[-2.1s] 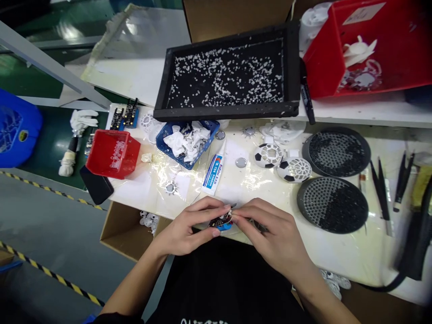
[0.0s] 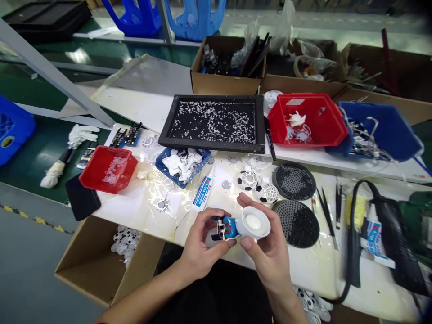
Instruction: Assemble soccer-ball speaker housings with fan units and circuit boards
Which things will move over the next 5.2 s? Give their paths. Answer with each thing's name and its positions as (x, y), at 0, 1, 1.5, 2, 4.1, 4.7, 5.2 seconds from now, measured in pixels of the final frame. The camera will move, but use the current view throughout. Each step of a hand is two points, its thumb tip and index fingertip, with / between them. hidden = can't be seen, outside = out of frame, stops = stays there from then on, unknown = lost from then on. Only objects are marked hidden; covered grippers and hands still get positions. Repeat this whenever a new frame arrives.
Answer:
black circuit board with blue battery: (225, 228) hidden hidden (247, 264) hidden hidden (230, 256)
white round fan housing: (255, 222) hidden hidden (287, 258) hidden hidden (255, 229)
left hand: (235, 240)/(224, 215) (248, 251)/(253, 226) (248, 249)/(253, 227) (259, 294)/(248, 239) (246, 255)/(247, 228) (237, 243)/(243, 229) (233, 294)/(225, 236)

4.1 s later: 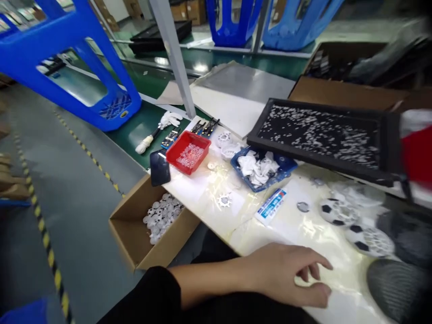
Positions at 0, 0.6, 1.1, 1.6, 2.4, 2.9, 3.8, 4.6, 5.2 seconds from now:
black circuit board with blue battery: hidden hidden (355, 313) (287, 287) (301, 274) (295, 271) (206, 194) (200, 195) (200, 195)
white round fan housing: hidden hidden (389, 295) (349, 286) (352, 282) (352, 282) (352, 282) (314, 290) (264, 289)
left hand: (340, 318)/(336, 281) (328, 295)/(334, 280) outside/(341, 280) (306, 307)/(302, 273) (309, 291)/(314, 261) (307, 290)/(312, 260) (212, 198)/(211, 181) (308, 298)/(323, 268) (268, 314)/(270, 273)

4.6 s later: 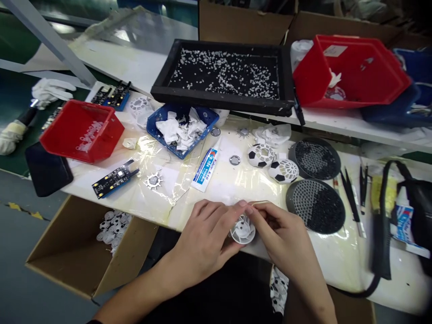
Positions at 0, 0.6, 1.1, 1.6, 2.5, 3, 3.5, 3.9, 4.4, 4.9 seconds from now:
white round fan housing: (242, 228) (193, 254) (147, 269) (216, 230) (233, 217) (235, 216) (237, 216) (238, 221) (235, 221) (234, 220)
small gray spoked insert: (154, 180) (154, 180) (155, 181) (178, 192) (234, 218) (237, 218) (238, 217) (239, 223) stops
soccer-ball patterned cover: (261, 156) (261, 156) (261, 156) (261, 156) (261, 156) (261, 156) (261, 156) (261, 156) (261, 156) (272, 156)
left hand: (242, 236)/(246, 204) (204, 274)/(199, 233) (165, 282)/(156, 248) (221, 241)/(220, 216) (236, 227)/(231, 181) (223, 223)/(228, 217) (223, 223)/(230, 217) (233, 228)/(241, 205) (229, 228)/(240, 210) (229, 227)/(235, 191)
right hand: (246, 210)/(243, 210) (201, 210)/(207, 218) (151, 188)/(156, 175) unknown

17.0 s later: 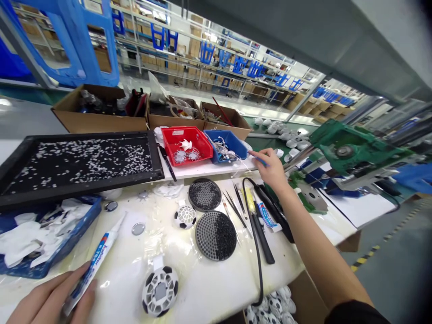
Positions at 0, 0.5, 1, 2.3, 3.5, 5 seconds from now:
white wiping cloth: hidden hidden hidden (154, 282) outside outside
right hand: (250, 159)/(253, 153) (258, 162)/(262, 156) (286, 162)/(284, 163) (168, 267)/(189, 272) outside unknown

